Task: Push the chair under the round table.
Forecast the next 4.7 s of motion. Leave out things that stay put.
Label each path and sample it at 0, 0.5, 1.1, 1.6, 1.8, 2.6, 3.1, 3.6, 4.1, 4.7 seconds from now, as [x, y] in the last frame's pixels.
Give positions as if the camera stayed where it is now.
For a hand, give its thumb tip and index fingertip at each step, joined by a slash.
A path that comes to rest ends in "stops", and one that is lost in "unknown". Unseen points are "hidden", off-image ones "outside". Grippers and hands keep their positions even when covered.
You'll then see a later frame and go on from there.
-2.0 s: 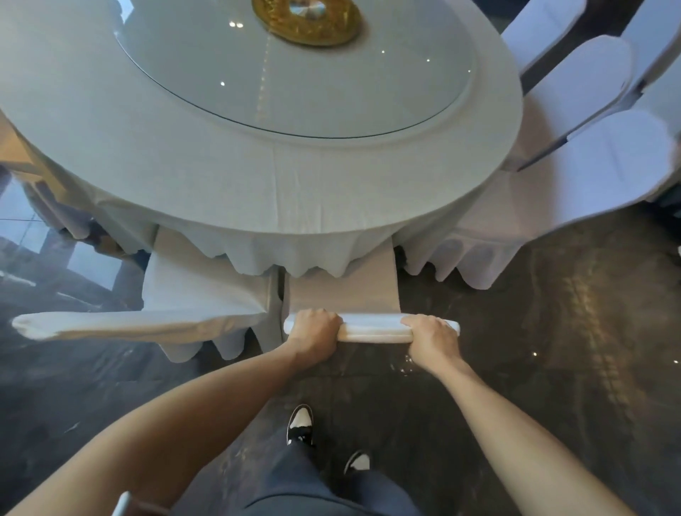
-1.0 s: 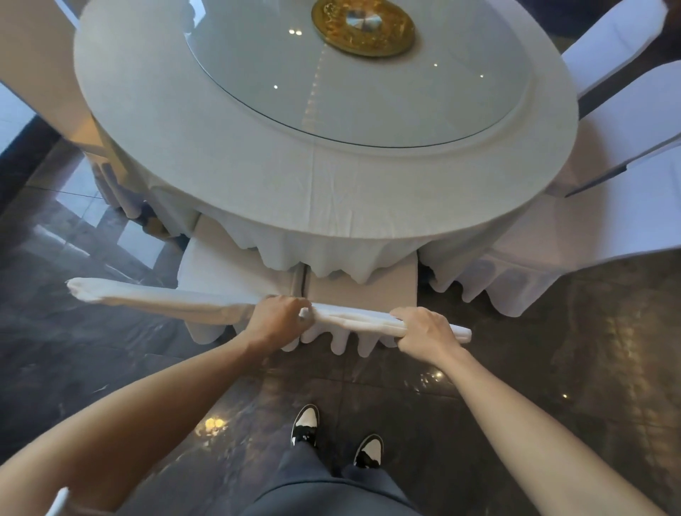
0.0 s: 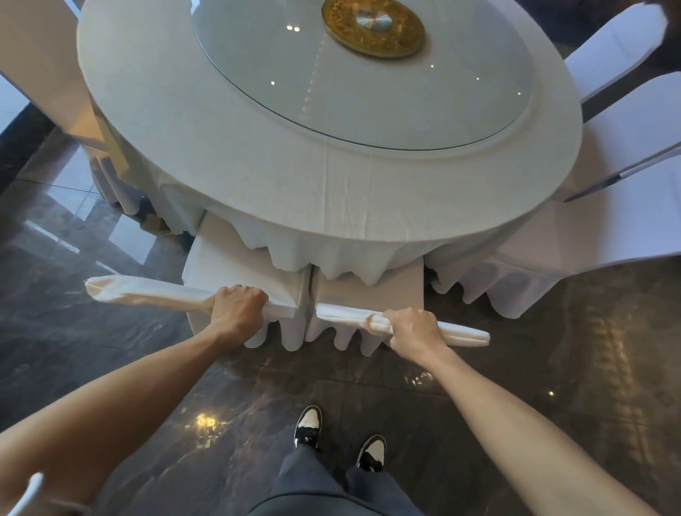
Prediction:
white-covered banquet chair: [375, 309] [377, 311] [380, 312] [378, 310] [378, 310] [381, 308] [381, 313] [421, 313] stops
white-covered banquet chair: [229, 283] [230, 285] [233, 282] [234, 281] [233, 281] [235, 283] [261, 288] stops
left hand: [250, 309]/[260, 307] [248, 308]/[255, 311] [257, 304]/[263, 306] [258, 305]/[262, 307] [259, 306]/[262, 306] [271, 310]/[269, 307] [414, 298]/[404, 291] [606, 291]/[592, 275] outside outside
right hand: [395, 332]/[387, 322] [401, 330]/[394, 321] [414, 331]/[405, 325] [405, 332]/[402, 327] [405, 331]/[401, 325] [407, 335]/[404, 326] [452, 331]/[447, 319] [663, 333]/[648, 320] outside outside

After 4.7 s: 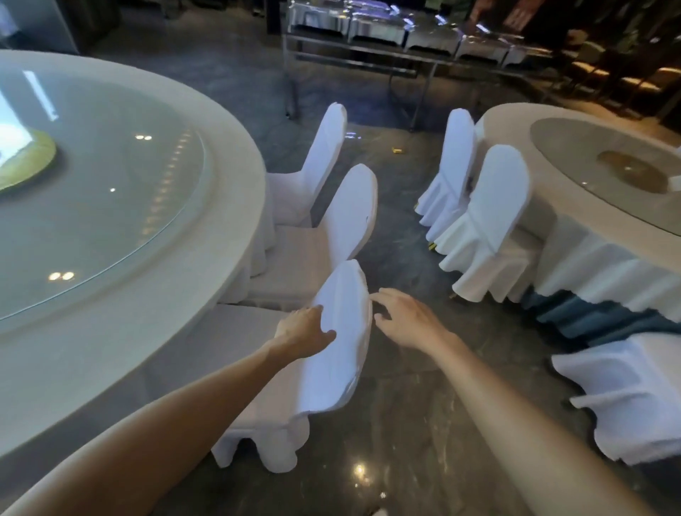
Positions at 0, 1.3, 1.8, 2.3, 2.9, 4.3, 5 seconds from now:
white-covered banquet chair: [303, 367] [293, 361] [294, 361] [295, 351] [295, 351] [252, 419] [252, 419]
white-covered banquet chair: [325, 239] [328, 243] [311, 244] [309, 246] [307, 249] [296, 266] [292, 273]
left hand: [341, 323]/[327, 303] [360, 275]/[350, 277] [355, 273]/[345, 276] [354, 262]/[344, 264] [352, 264]/[344, 265] [359, 150]/[350, 159] [344, 136]/[337, 136]
right hand: [379, 308]/[371, 290] [373, 208]/[365, 212] [358, 212]/[355, 214] [357, 208]/[354, 211] [353, 205]/[349, 209] [355, 133]/[349, 133] [342, 112]/[337, 116]

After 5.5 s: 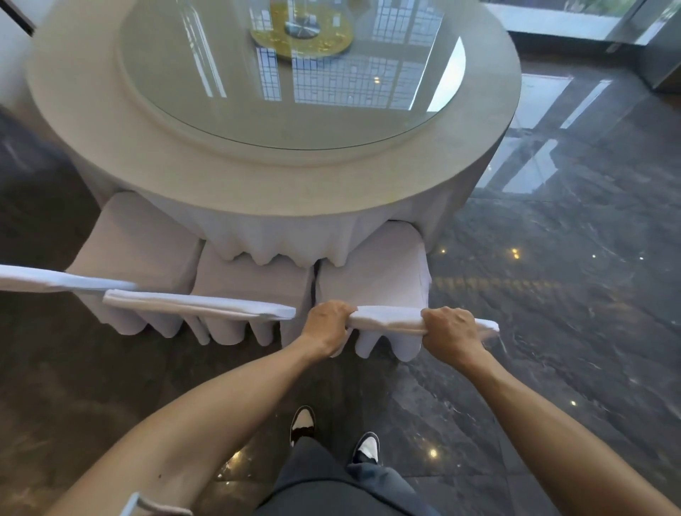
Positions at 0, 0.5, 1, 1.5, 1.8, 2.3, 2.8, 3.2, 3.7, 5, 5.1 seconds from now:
left hand: [347, 321]/[356, 312] [341, 324]/[346, 322] [410, 320]/[423, 309] [512, 224]/[493, 211] [549, 164]/[525, 148] [580, 64]/[556, 54] outside outside outside outside outside
right hand: [435, 328]/[430, 326] [431, 330]/[419, 320] [459, 317]/[449, 304] [580, 239]/[568, 228] [596, 167]/[591, 152] [612, 58]/[613, 36] outside outside outside outside outside

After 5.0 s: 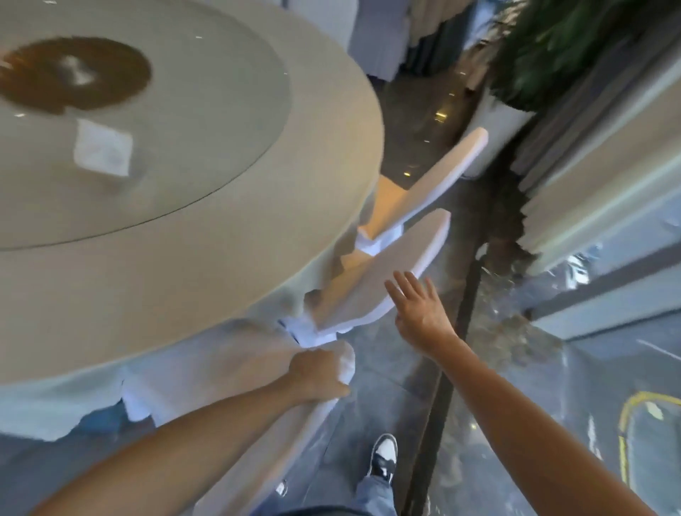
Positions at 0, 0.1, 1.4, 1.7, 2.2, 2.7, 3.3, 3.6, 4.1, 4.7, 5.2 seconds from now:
white-covered banquet chair: [250, 399] [244, 397] [264, 396] [261, 394] [256, 397] [250, 408] stops
white-covered banquet chair: [415, 197] [415, 197] [415, 197] [415, 197] [415, 197] [415, 197] [422, 190] [427, 188] [427, 184] [432, 182] [437, 186]
left hand: [342, 384]/[336, 370] [343, 376]/[335, 373] [363, 344]/[353, 346] [361, 362]/[353, 356] [363, 381]/[356, 372] [405, 307]/[388, 300] [442, 235]/[429, 232] [455, 208]/[444, 213] stops
right hand: [402, 313]/[390, 281] [409, 309]/[395, 280] [416, 274]/[411, 271] [421, 272]/[412, 268] [419, 266]/[411, 263] [430, 260]/[413, 250] [465, 183]/[448, 176] [462, 175]/[452, 175] [467, 167]/[457, 170] [472, 165]/[464, 166] [477, 174]/[471, 175]

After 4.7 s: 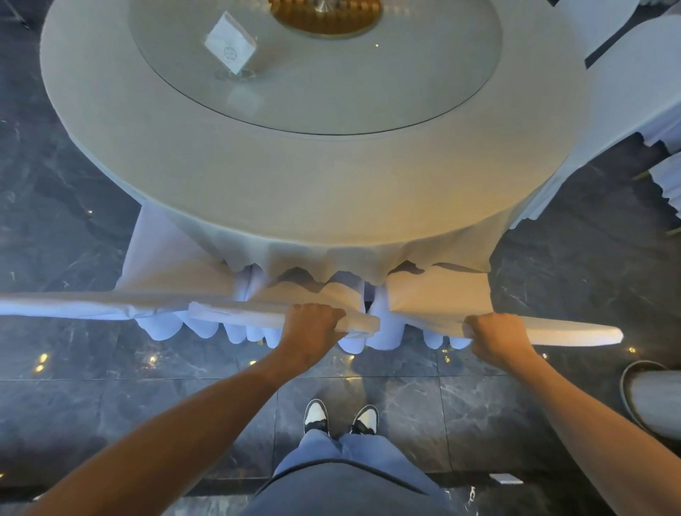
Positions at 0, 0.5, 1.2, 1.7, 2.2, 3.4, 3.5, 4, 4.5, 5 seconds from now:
white-covered banquet chair: [298, 311] [297, 311] [297, 311] [333, 307] stops
white-covered banquet chair: [458, 314] [452, 324] [454, 324] [480, 326] [519, 325] [515, 329] outside stops
left hand: [347, 320]/[340, 317] [347, 322]/[337, 322] [385, 335]/[372, 317] [468, 348]/[457, 328] [493, 346]/[499, 325] [530, 369]/[509, 347] [540, 369]/[515, 337] [661, 248]/[628, 223] outside outside
right hand: [476, 336]/[472, 329] [457, 348]/[456, 341] [453, 349]/[457, 326] [525, 360]/[513, 341] [564, 356]/[543, 340] [584, 368]/[555, 339] [601, 354]/[574, 337] outside outside outside

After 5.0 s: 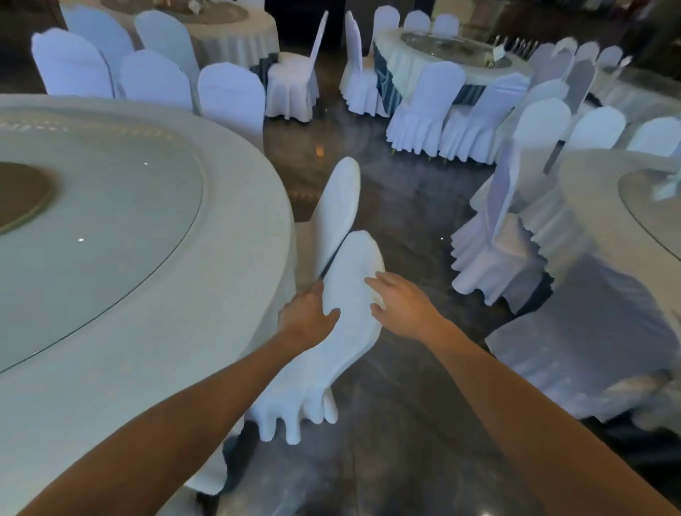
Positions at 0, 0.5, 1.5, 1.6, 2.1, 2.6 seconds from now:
white-covered banquet chair: [328, 223] [328, 223] [335, 211] stops
white-covered banquet chair: [330, 340] [344, 315] [329, 316] stops
left hand: [343, 305]/[325, 286] [399, 242]/[374, 239] [363, 224]/[368, 225] [366, 227]/[368, 231] [368, 240]/[362, 242] [367, 234]/[362, 240]
right hand: [375, 298]/[373, 271] [410, 223]/[398, 206] [361, 198]/[348, 200] [359, 197]/[349, 200] [360, 190]/[355, 194] [361, 195]/[356, 198]

